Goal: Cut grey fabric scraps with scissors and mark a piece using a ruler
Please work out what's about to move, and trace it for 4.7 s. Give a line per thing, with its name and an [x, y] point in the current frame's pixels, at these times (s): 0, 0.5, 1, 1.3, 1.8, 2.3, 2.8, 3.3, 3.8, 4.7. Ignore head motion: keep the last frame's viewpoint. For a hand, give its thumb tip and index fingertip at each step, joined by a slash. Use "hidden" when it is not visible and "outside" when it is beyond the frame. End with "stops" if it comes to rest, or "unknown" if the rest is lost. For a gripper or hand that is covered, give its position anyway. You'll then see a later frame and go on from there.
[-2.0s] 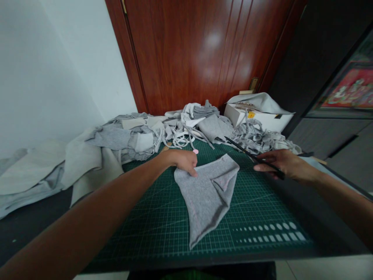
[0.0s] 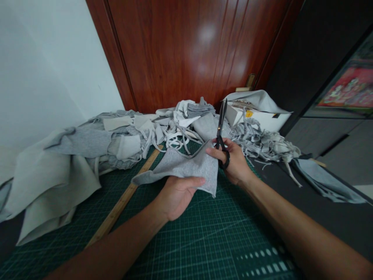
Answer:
grey fabric piece: [184, 166] [188, 142] [149, 121] [142, 119] [142, 122] [144, 126] [142, 128] [145, 132] [153, 139] [144, 138]
black tailor's scissors: [220, 136] [227, 140] [194, 163] [189, 168] [187, 169] [187, 169] [187, 171] [186, 171] [190, 168] [187, 169]
left hand: [207, 179]/[201, 150] [205, 154]/[201, 145] [173, 132]/[160, 110] [168, 130]/[153, 104] [173, 132]/[162, 116] [170, 136]/[155, 114] [170, 138]/[155, 122] [171, 140]/[156, 144] [180, 141]/[169, 150] [171, 135]/[161, 139]
right hand: [205, 151]/[214, 142] [214, 144]/[219, 147] [187, 189]/[188, 171] [181, 202]/[186, 179] [179, 205]/[185, 180] [179, 206]/[183, 179] [178, 208]/[182, 182] [176, 207]/[181, 182] [181, 201]/[186, 178] [178, 207]/[183, 182]

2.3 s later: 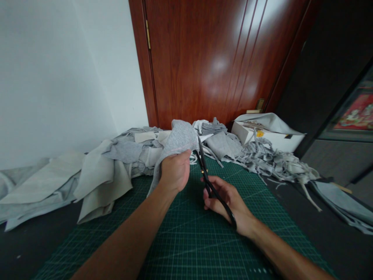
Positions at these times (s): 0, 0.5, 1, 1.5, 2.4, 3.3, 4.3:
grey fabric piece: [177, 141] [176, 142] [177, 145] [182, 150] [175, 149] [182, 150] [182, 152]
left hand: [194, 148]/[185, 133] [194, 150]/[184, 138] [194, 152]/[183, 154] [202, 153]/[193, 159] [194, 148]/[187, 151] [202, 153]/[199, 154] [204, 157]/[203, 160]

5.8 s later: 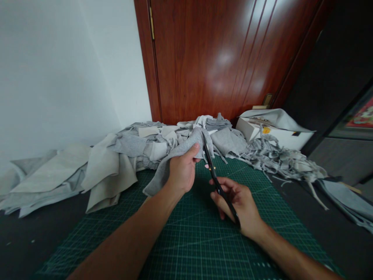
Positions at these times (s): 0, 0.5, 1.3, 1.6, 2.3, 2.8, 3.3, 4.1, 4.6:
grey fabric piece: [183, 149] [190, 149] [192, 147] [192, 147] [195, 148] [195, 148] [198, 151] [196, 150] [182, 149]
left hand: [202, 142]/[194, 145] [210, 149]/[205, 149] [211, 152]/[204, 153] [211, 153]/[204, 156] [216, 157]/[214, 160] [214, 157]/[206, 165] [218, 161]/[216, 168] [214, 156]/[208, 158] [196, 143]/[187, 131]
right hand: [205, 198]/[209, 186] [206, 199]/[209, 186] [206, 194]/[209, 185] [206, 195]/[209, 185] [207, 194]/[211, 184] [206, 193]/[210, 183] [209, 190]/[212, 182] [208, 190]/[211, 182] [205, 194]/[208, 184]

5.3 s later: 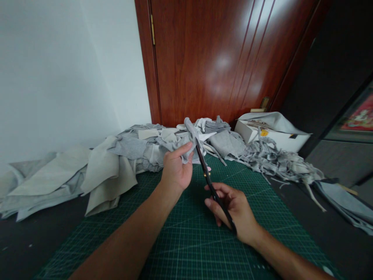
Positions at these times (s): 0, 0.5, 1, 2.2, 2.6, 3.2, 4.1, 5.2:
grey fabric piece: [182, 142] [175, 148] [176, 146] [169, 149] [166, 147] [168, 139] [175, 142] [172, 138]
left hand: [194, 144]/[184, 141] [195, 142]/[184, 136] [203, 146]/[186, 135] [196, 144]/[184, 140] [191, 140]/[183, 140] [197, 140]/[191, 138] [201, 142]/[193, 141] [195, 138]/[187, 137]
right hand: [203, 200]/[203, 191] [203, 202]/[203, 193] [201, 204]/[204, 193] [199, 205]/[203, 194] [198, 209]/[202, 195] [199, 206]/[202, 193] [201, 202]/[205, 191] [200, 206]/[203, 192]

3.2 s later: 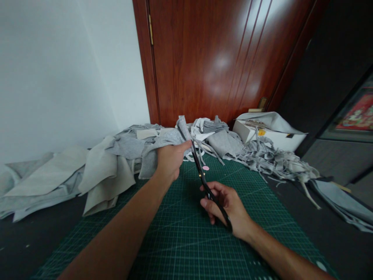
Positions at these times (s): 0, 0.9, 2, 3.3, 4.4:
grey fabric piece: [166, 139] [173, 141] [169, 138] [165, 138] [187, 143]
black tailor's scissors: [203, 178] [206, 176] [205, 176] [196, 186] [210, 172]
left hand: [195, 140]/[189, 137] [199, 141]/[191, 141] [193, 138]/[185, 136] [184, 138]/[175, 133] [204, 148]/[198, 149]
right hand: [196, 205]/[200, 192] [198, 201]/[202, 190] [197, 204]/[201, 191] [199, 215]/[194, 204] [204, 196]/[208, 186]

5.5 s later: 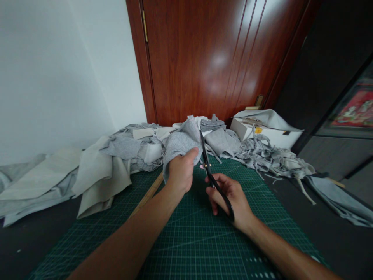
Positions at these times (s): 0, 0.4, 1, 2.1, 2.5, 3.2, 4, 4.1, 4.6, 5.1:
grey fabric piece: [182, 142] [175, 147] [167, 147] [165, 147] [167, 147] [170, 147] [170, 147] [170, 147] [170, 147] [167, 147]
black tailor's scissors: [208, 170] [206, 172] [203, 175] [201, 177] [202, 176] stops
left hand: [200, 147]/[194, 149] [199, 146]/[190, 139] [193, 142]/[183, 134] [190, 139]/[181, 132] [193, 141]/[183, 130] [195, 141]/[185, 132] [199, 145]/[189, 136] [198, 145]/[190, 136] [198, 145]/[190, 136] [192, 138]/[185, 135]
right hand: [201, 191]/[207, 184] [198, 194]/[204, 187] [196, 198]/[201, 189] [194, 202]/[199, 191] [194, 205]/[199, 191] [196, 200]/[201, 190] [196, 199]/[202, 188] [196, 198]/[202, 188] [197, 196]/[203, 188] [194, 198]/[200, 190]

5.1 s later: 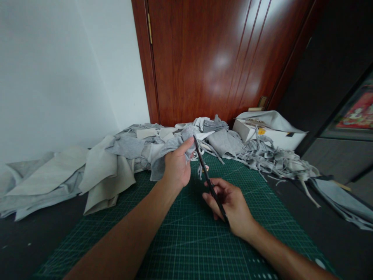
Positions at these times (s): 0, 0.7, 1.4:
left hand: [196, 138]/[188, 136] [199, 140]/[191, 140] [203, 143]/[195, 143]

